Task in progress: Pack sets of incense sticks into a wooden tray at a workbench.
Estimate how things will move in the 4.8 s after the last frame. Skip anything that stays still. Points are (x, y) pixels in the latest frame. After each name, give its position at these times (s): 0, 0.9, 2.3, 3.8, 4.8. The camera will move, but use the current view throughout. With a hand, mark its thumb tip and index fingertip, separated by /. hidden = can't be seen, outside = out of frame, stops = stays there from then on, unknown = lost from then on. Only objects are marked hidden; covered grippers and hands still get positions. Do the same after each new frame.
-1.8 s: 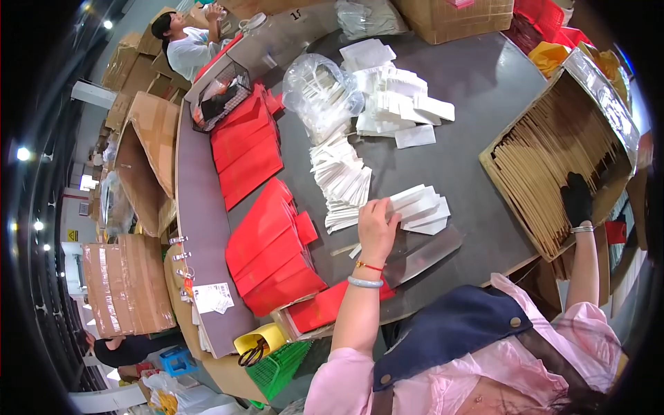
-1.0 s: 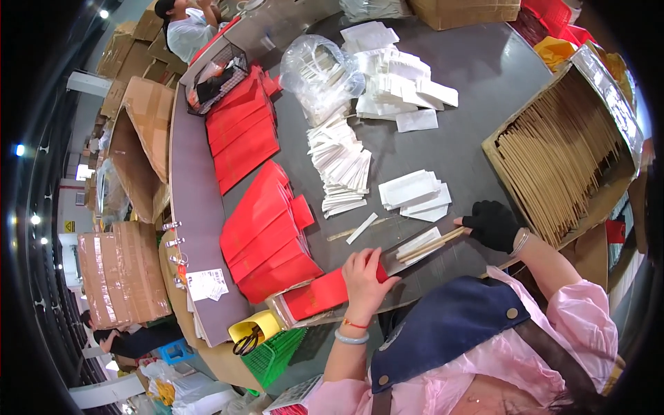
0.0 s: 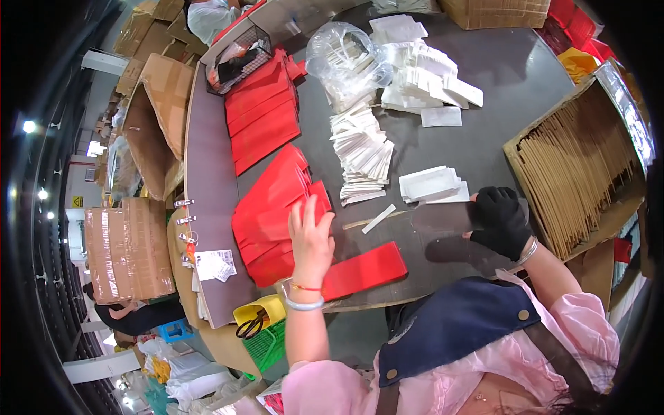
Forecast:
long metal guide scoop: (465, 218) (435, 242) (435, 242) (444, 237) (458, 230)
white napkin and slim packet: (379, 219) (378, 214) (422, 248) hidden hidden
left hand: (332, 232)/(331, 216) (373, 226)/(365, 220) (414, 270)/(403, 242) (396, 249)/(368, 227) (414, 196)/(407, 183)
right hand: (470, 237)/(477, 204) (497, 206)/(501, 184) (449, 245)/(444, 234) (415, 272)/(408, 240) (581, 200)/(583, 188)

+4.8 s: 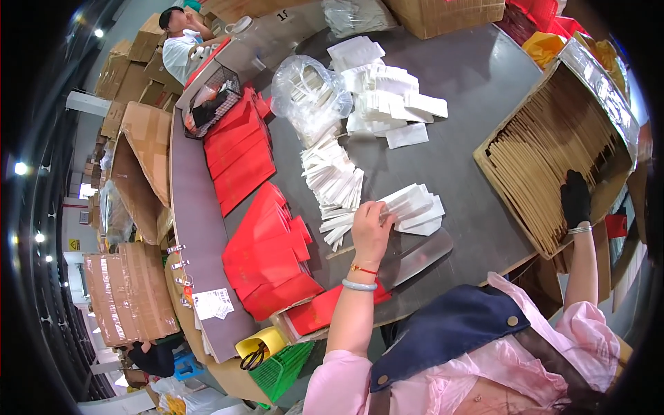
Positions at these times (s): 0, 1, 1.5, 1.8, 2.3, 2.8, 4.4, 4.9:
long metal guide scoop: (417, 258) (417, 258) (417, 258) (417, 258) (423, 245) (413, 263) (421, 257) (421, 257)
pair of wooden sticks: hidden (448, 212) (418, 257) hidden hidden hidden hidden hidden
pair of wooden sticks: hidden hidden hidden hidden hidden hidden (563, 130) (423, 257)
white napkin and slim packet: (405, 202) (421, 232) (416, 262) hidden hidden hidden hidden hidden
white napkin and slim packet: hidden hidden hidden hidden hidden hidden (411, 210) (416, 259)
red paper sleeve: (332, 306) (332, 306) (340, 301) (340, 302) (271, 268) hidden hidden hidden
red paper sleeve: hidden hidden hidden hidden (355, 293) (334, 302) stops
left hand: (392, 217)/(383, 206) (407, 257)/(399, 248) (411, 284)/(394, 256) (407, 276)/(400, 251) (353, 273)/(329, 256) (387, 277)/(354, 261) (398, 229)/(391, 228) (396, 289)/(380, 264)
right hand: (566, 187)/(567, 175) (481, 218)/(477, 210) (441, 247)/(439, 243) (410, 281)/(403, 259) (444, 255)/(444, 223) (410, 288)/(401, 259) (573, 178)/(574, 166) (459, 243)/(452, 238)

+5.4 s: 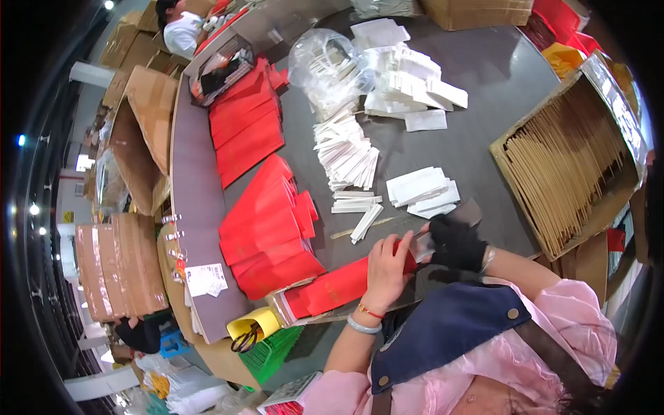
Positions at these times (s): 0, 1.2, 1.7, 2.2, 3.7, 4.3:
long metal guide scoop: (436, 237) (415, 254) (432, 245) (432, 245) (454, 215) (440, 242)
white napkin and slim packet: hidden hidden (407, 192) (419, 182) hidden hidden
red paper sleeve: hidden (336, 286) (336, 286) (336, 286) (277, 233) hidden
red paper sleeve: hidden hidden hidden hidden (353, 279) (336, 286)
left hand: (413, 265)/(414, 238) (378, 241)/(356, 226) (396, 203)/(389, 197) (404, 196)/(394, 188) (330, 241)/(329, 225) (397, 263)/(357, 242)
right hand: (427, 259)/(425, 233) (427, 261)/(421, 226) (578, 189)/(581, 180) (589, 180)/(591, 170) (463, 234)/(467, 200) (451, 260)/(448, 226)

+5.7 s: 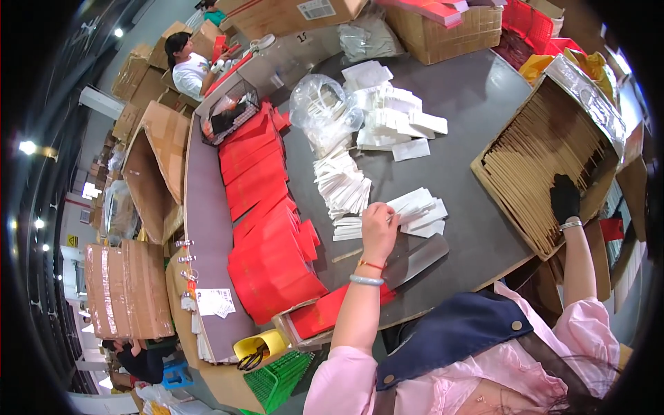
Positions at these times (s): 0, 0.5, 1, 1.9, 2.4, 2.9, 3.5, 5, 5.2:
long metal guide scoop: (417, 260) (417, 260) (417, 260) (437, 231) (429, 265) (424, 266) (424, 266) (430, 257) (430, 250)
white napkin and slim packet: (409, 204) (413, 214) (415, 266) hidden hidden hidden hidden hidden hidden
white napkin and slim packet: hidden hidden hidden hidden hidden (377, 239) (410, 201) hidden hidden
red paper sleeve: (332, 308) (332, 308) (338, 308) (284, 259) hidden hidden hidden hidden hidden
red paper sleeve: hidden hidden hidden (355, 294) (339, 306) (337, 309) (337, 309) (349, 302) (328, 299)
left hand: (398, 218)/(391, 211) (410, 231)/(400, 227) (395, 294)/(381, 269) (336, 270)/(331, 254) (394, 284)/(358, 268) (370, 252)/(367, 251) (407, 217)/(396, 208) (411, 280)/(407, 256) (377, 283)/(380, 273)
right hand: (554, 185)/(556, 182) (560, 193)/(561, 185) (460, 247)/(456, 241) (452, 249)/(449, 217) (432, 283)/(422, 254) (547, 190)/(547, 174) (558, 191)/(559, 178) (424, 279)/(417, 253) (443, 265)/(438, 238)

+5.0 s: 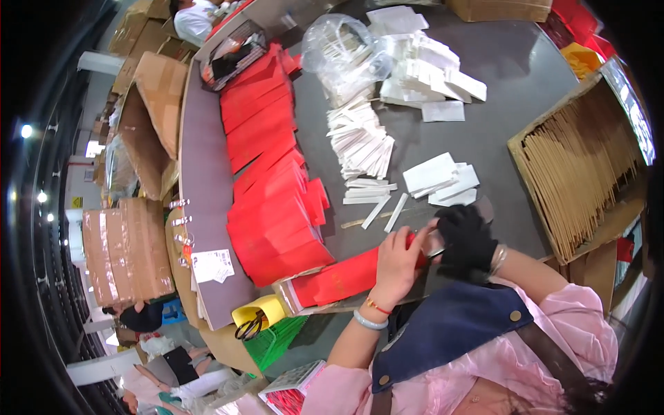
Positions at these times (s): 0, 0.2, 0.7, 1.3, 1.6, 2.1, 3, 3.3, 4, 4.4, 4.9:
long metal guide scoop: (446, 234) (447, 228) (455, 232) (440, 240) (440, 240) (440, 240) (447, 233) (446, 235) (452, 231) (431, 248) (466, 225)
white napkin and slim packet: hidden hidden hidden (396, 206) (426, 175) (445, 241) hidden hidden hidden hidden hidden
white napkin and slim packet: hidden hidden hidden hidden hidden (375, 211) (375, 211) (375, 211) (375, 211) (376, 211) (430, 170)
red paper sleeve: (353, 274) (330, 270) hidden hidden hidden hidden hidden hidden hidden hidden hidden
red paper sleeve: hidden hidden (341, 277) (342, 279) (342, 279) (342, 279) (359, 272) (358, 273) hidden hidden hidden
left hand: (423, 258)/(422, 232) (387, 260)/(391, 250) (401, 256)/(362, 236) (388, 219)/(382, 218) (413, 191)/(404, 183) (427, 249)/(420, 236) (421, 263)/(415, 229) (414, 263)/(421, 238) (401, 257)/(360, 237) (383, 230)/(364, 215) (416, 186)/(408, 177)
right hand: (437, 259)/(433, 229) (461, 249)/(459, 218) (462, 252)/(461, 218) (562, 185)/(567, 171) (584, 193)/(587, 181) (554, 197)/(553, 187) (457, 224)/(456, 214) (435, 259)/(434, 227) (458, 253)/(459, 216) (441, 250)/(439, 217) (582, 190)/(585, 186)

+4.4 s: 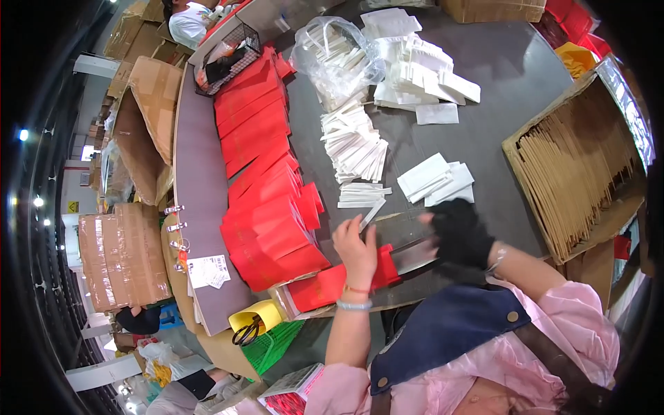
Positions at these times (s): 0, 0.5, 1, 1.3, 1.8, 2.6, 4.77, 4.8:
long metal guide scoop: (425, 251) (459, 228) (459, 228) (459, 228) (459, 228) (451, 231) (436, 241) (436, 241)
pair of wooden sticks: hidden hidden (530, 167) (440, 244) hidden hidden hidden hidden
white napkin and slim packet: (371, 214) (425, 173) (428, 204) (433, 245) hidden hidden hidden hidden
left hand: (379, 233)/(359, 219) (411, 189)/(403, 180) (420, 223)/(412, 219) (407, 267)/(396, 243) (414, 258)/(409, 229) (401, 259)/(359, 238) (412, 271)/(400, 242) (416, 269)/(404, 239)
right hand: (437, 252)/(434, 220) (578, 189)/(581, 185) (564, 192)/(563, 184) (481, 235)/(474, 225) (426, 260)/(424, 243) (459, 252)/(460, 219) (465, 235)/(461, 230) (460, 235)/(457, 230)

